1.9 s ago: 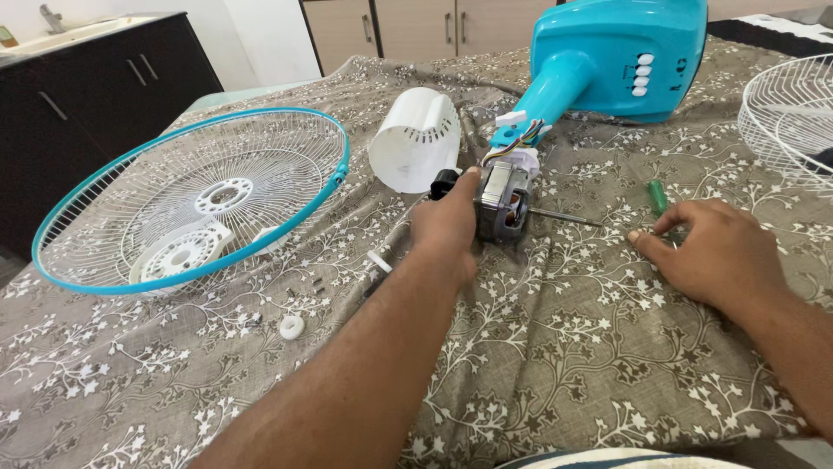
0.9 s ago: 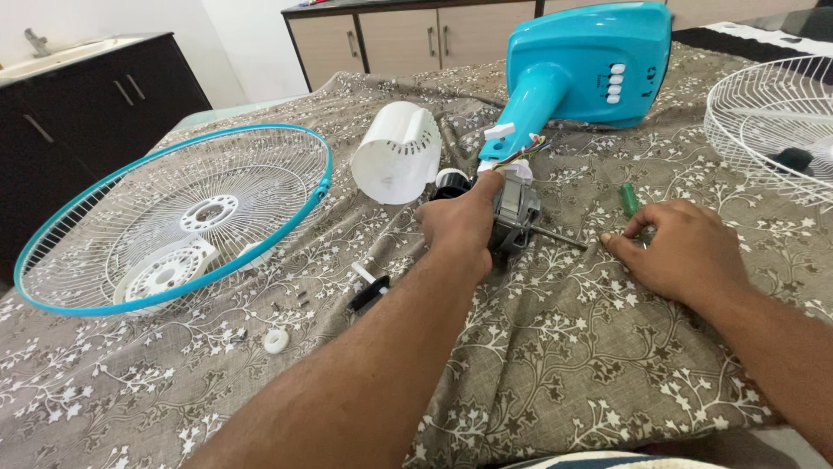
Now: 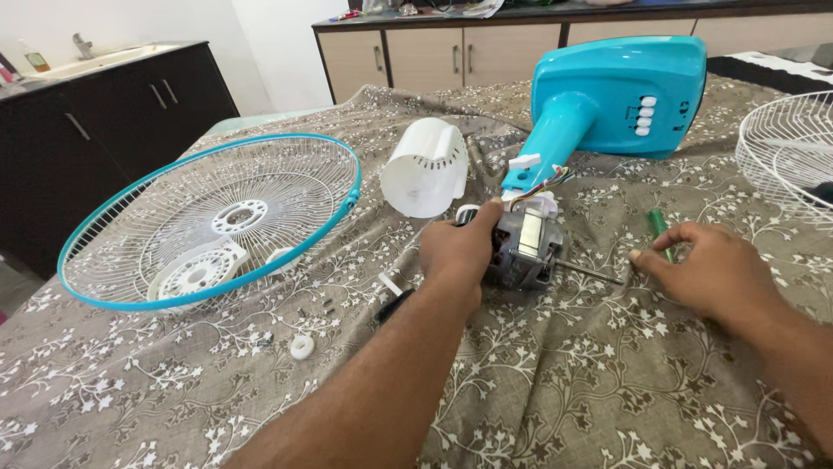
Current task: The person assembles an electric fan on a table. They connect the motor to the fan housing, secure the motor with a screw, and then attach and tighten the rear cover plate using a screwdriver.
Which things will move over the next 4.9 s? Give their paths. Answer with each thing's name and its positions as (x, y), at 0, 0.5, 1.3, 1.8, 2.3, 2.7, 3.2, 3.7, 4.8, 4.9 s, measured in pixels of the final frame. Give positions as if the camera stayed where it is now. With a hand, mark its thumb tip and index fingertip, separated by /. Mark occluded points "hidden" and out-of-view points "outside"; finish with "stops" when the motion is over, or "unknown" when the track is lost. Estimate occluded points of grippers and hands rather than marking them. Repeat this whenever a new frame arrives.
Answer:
left hand: (500, 209)/(486, 234) (515, 188)/(495, 170) (523, 204)/(527, 182) (546, 197)/(542, 191) (558, 205)/(512, 201) (552, 201)/(513, 192) (555, 203)/(512, 202) stops
right hand: (635, 260)/(662, 255) (562, 160)/(568, 150) (546, 163)/(516, 161) (512, 168)/(522, 161) (538, 161)/(532, 150) (513, 169)/(517, 161) (550, 171)/(537, 171) (510, 164)/(534, 170) (534, 165)/(531, 166) (528, 156)/(538, 151)

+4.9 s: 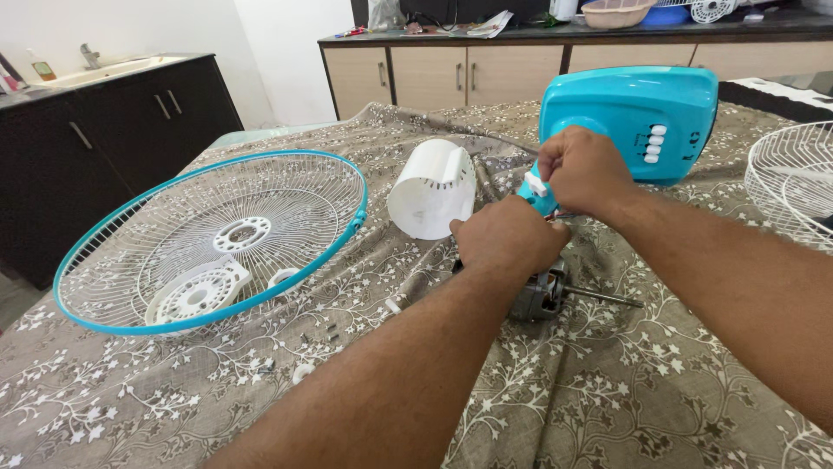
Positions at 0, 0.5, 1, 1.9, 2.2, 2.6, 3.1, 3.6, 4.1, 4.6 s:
white wing-head screw: (535, 184) (533, 186) (536, 182) (537, 177) (537, 182) (531, 182) (590, 140) (537, 240) (432, 261) (340, 295)
left hand: (564, 237)/(523, 227) (566, 236)/(521, 228) (566, 236)/(522, 230) (565, 234)/(523, 216) (563, 235)/(522, 229) (560, 233)/(532, 227) (542, 191)/(536, 179) (508, 239)/(516, 234) (419, 266)/(428, 258) (332, 286)/(327, 286)
right hand: (537, 182)/(548, 178) (533, 164)/(540, 144) (553, 159)/(549, 140) (523, 186)/(535, 173) (556, 171)/(548, 167) (518, 206)/(517, 179) (586, 142)/(602, 135) (561, 242)/(556, 240) (602, 249)/(618, 237) (657, 293)/(664, 278)

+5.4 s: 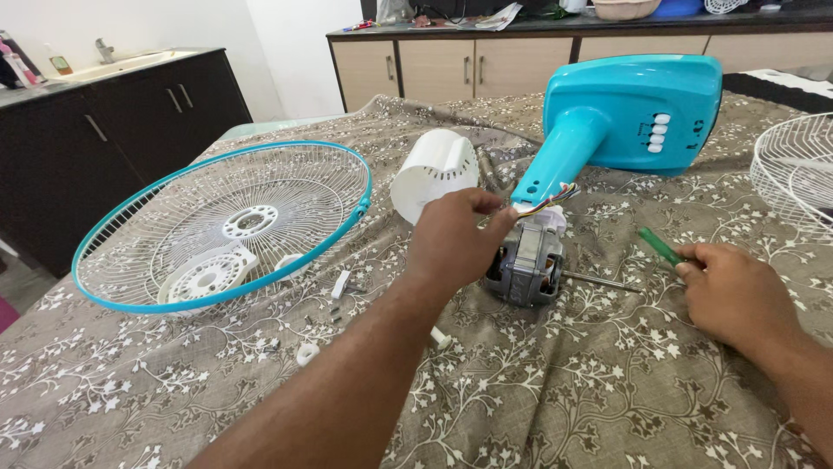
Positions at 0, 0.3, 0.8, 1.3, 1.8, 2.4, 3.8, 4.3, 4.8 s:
grey metal fan motor: (526, 267) (526, 267) (526, 267) (526, 267) (526, 267) (527, 259) (471, 239) (469, 255) (468, 246)
turquoise fan base with neck: (616, 121) (616, 121) (616, 121) (616, 121) (616, 121) (616, 121) (708, 156) (751, 192) (752, 191)
green-handled screwdriver: (660, 246) (666, 241) (684, 234) (694, 227) (719, 224) (775, 152) hidden hidden hidden
left hand: (516, 213)/(499, 205) (590, 219)/(542, 224) (593, 204)/(535, 187) (577, 199)/(522, 214) (574, 245)/(521, 235) (592, 279)/(454, 262) (480, 290)/(437, 194) (463, 293)/(448, 205) (460, 284)/(447, 198)
right hand: (684, 271)/(682, 261) (687, 268)/(687, 250) (693, 266)/(701, 249) (690, 261)/(702, 242) (699, 245)/(694, 241) (704, 158)/(731, 159) (770, 169)/(755, 166) (804, 251)/(810, 252) (801, 263)/(806, 249)

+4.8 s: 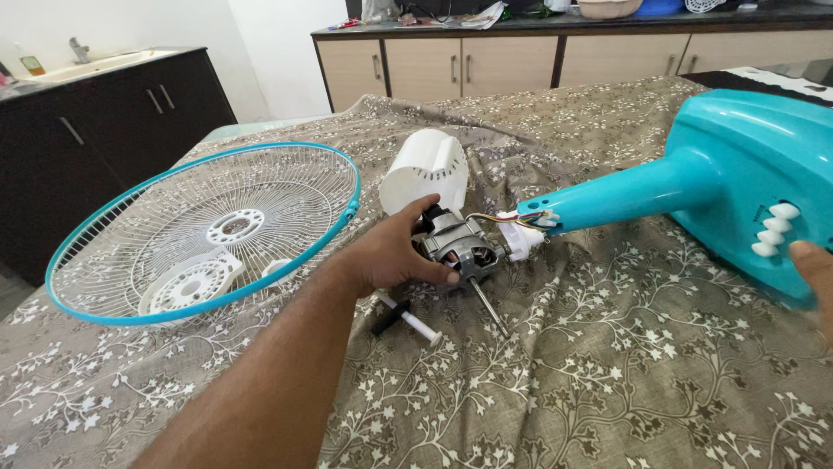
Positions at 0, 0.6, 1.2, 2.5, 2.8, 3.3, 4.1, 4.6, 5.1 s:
grey metal fan motor: (458, 248) (479, 257) stops
turquoise fan base with neck: (735, 185) (741, 158) stops
green-handled screwdriver: hidden (635, 152) (537, 133) (525, 144) (522, 144) (524, 147) (517, 149) (523, 153) (529, 152)
left hand: (451, 285)/(435, 198) (548, 255)/(524, 195) (537, 256)/(520, 252) (530, 153)/(536, 140) (531, 153)/(529, 142) (541, 157)/(521, 149) (538, 158)/(515, 157) (524, 146)/(536, 130) (526, 143)/(538, 127)
right hand: (781, 254)/(785, 240) (635, 166)/(615, 186) (529, 150)/(525, 162) (528, 187)/(518, 171) (525, 187)/(515, 175) (526, 194)/(522, 183) (530, 193)/(519, 181) (528, 191)/(521, 191) (528, 190)/(515, 189)

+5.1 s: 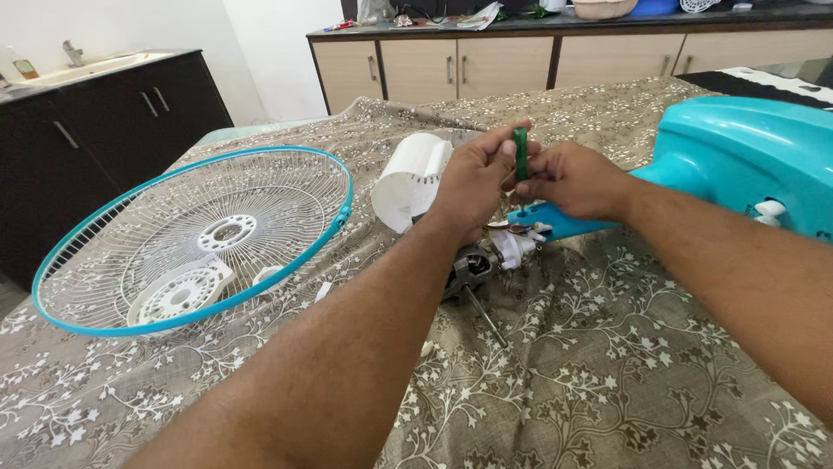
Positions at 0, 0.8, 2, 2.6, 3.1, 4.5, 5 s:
green-handled screwdriver: (521, 155) (518, 149) (496, 143) (489, 137) (497, 139) (491, 147) (489, 148)
left hand: (517, 146)/(530, 130) (530, 160)/(531, 143) (511, 147)/(504, 115) (498, 142)/(501, 116) (507, 144)/(513, 113) (505, 135)/(514, 115) (513, 151)/(501, 122)
right hand: (520, 193)/(507, 192) (519, 200)/(506, 186) (577, 221)/(538, 229) (561, 242)/(536, 231) (561, 242)/(535, 231) (559, 241)/(534, 231) (553, 242)/(529, 235)

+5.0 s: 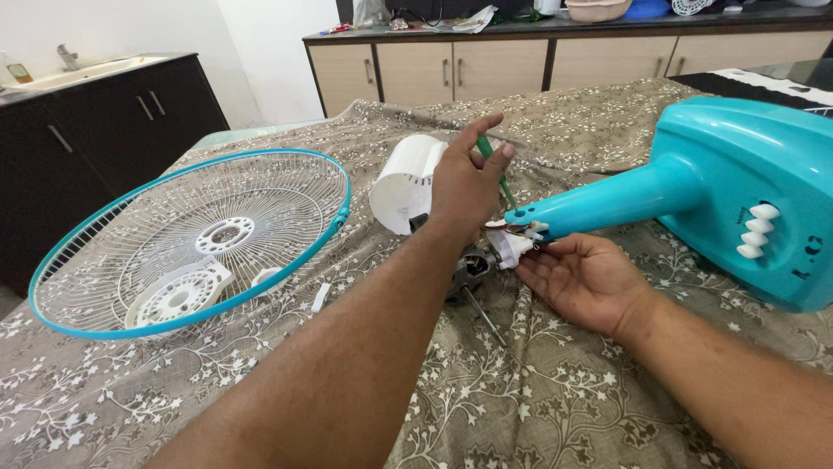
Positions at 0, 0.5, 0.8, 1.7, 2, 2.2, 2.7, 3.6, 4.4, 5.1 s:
turquoise fan base with neck: (720, 186) (720, 186) (720, 186) (720, 186) (720, 186) (724, 183) (725, 182) (712, 178) (691, 169) (690, 168)
green-handled screwdriver: (487, 150) (490, 144) (486, 146) (483, 145) (455, 141) (469, 140) (517, 179) (512, 177) (505, 175) (516, 179)
left hand: (511, 152)/(499, 124) (501, 150)/(494, 120) (502, 149)/(501, 120) (500, 150)/(491, 123) (468, 148)/(465, 119) (480, 150)/(476, 122) (538, 210)/(523, 204) (533, 210)/(510, 202) (521, 207)/(494, 198) (521, 204)/(497, 194)
right hand: (551, 243)/(527, 236) (541, 246)/(525, 237) (539, 243)/(524, 235) (541, 247)/(521, 238) (551, 220)/(516, 226) (548, 193)/(514, 219) (549, 189)/(511, 216) (543, 188)/(511, 213) (532, 280)/(522, 252) (526, 278)/(526, 266)

